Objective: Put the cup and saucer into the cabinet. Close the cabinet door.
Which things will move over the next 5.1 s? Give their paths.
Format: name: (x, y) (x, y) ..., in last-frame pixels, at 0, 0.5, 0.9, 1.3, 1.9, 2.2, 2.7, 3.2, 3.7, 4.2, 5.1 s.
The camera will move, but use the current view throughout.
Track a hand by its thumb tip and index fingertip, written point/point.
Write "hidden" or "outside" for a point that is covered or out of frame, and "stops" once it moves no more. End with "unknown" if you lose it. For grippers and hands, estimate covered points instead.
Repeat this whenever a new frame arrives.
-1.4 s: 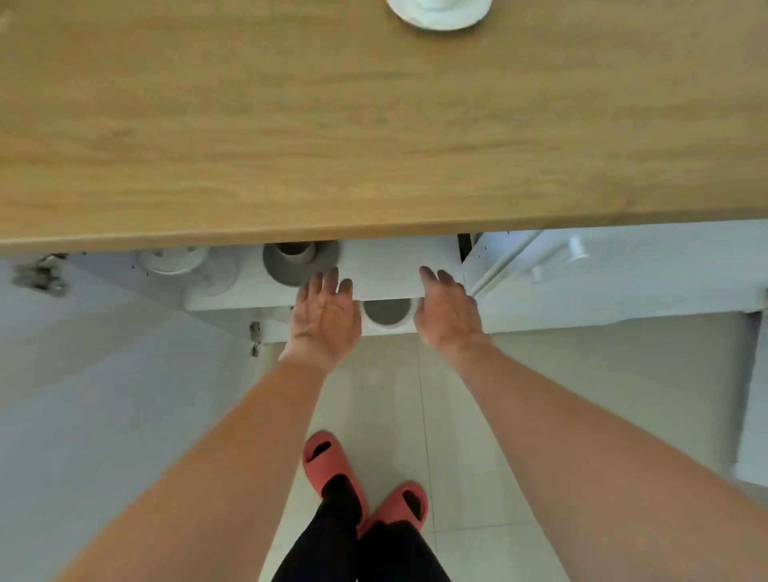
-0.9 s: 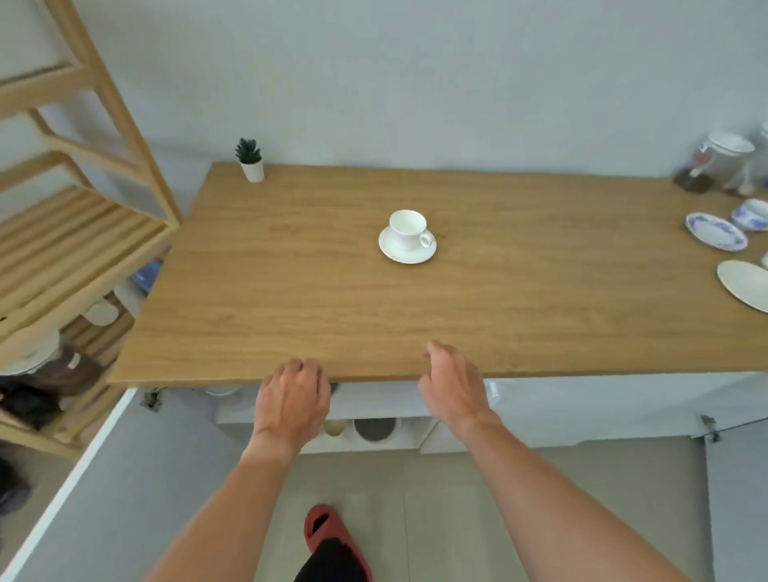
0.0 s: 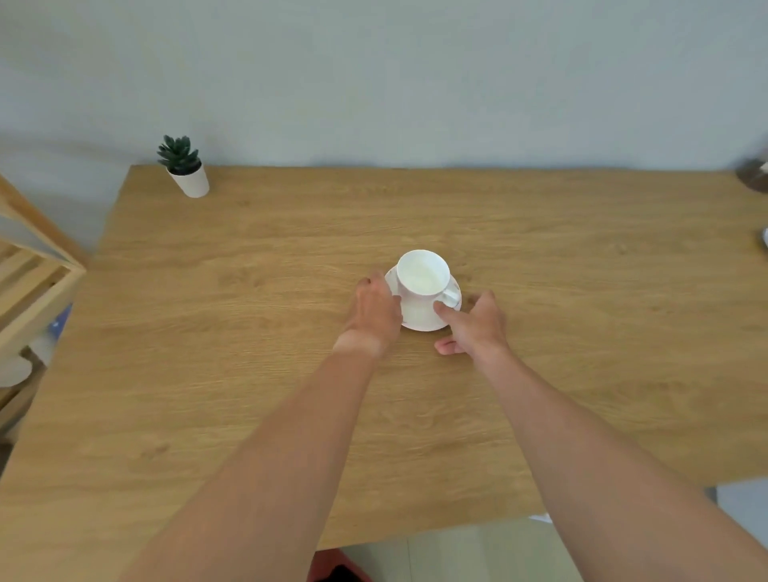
white cup and saucer: (422, 288) (418, 310) (421, 384) (443, 507) outside outside (381, 473) (374, 438) (381, 445) stops
left hand: (391, 297)/(380, 283) (380, 333)/(385, 309) (383, 435)/(382, 400) outside/(400, 536) outside outside (364, 497)/(350, 475) (358, 454)/(349, 438) (351, 462)/(340, 445) (357, 471)/(346, 452) outside
right hand: (439, 306)/(463, 300) (437, 337)/(451, 325) (454, 425)/(467, 407) (496, 569)/(508, 544) outside outside (395, 494)/(407, 482) (387, 454)/(398, 444) (392, 466)/(405, 446) (390, 463)/(409, 447) outside

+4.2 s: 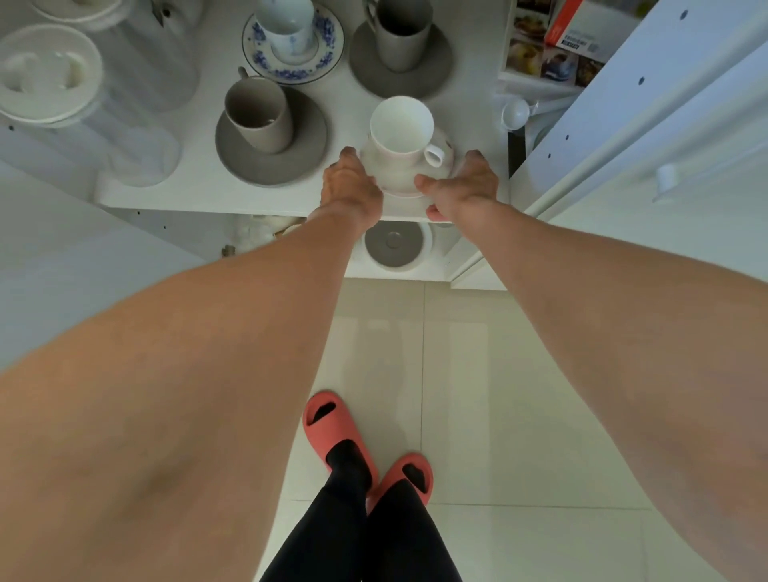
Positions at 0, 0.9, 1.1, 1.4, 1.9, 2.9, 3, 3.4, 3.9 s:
white cabinet door: (66, 258) (66, 258) (66, 258) outside outside (112, 421) (142, 376) (217, 276) (251, 201)
left hand: (363, 172)/(349, 151) outside outside unknown
right hand: (417, 175)/(450, 167) (137, 581)/(155, 443) outside outside outside outside outside outside (678, 293)/(751, 115)

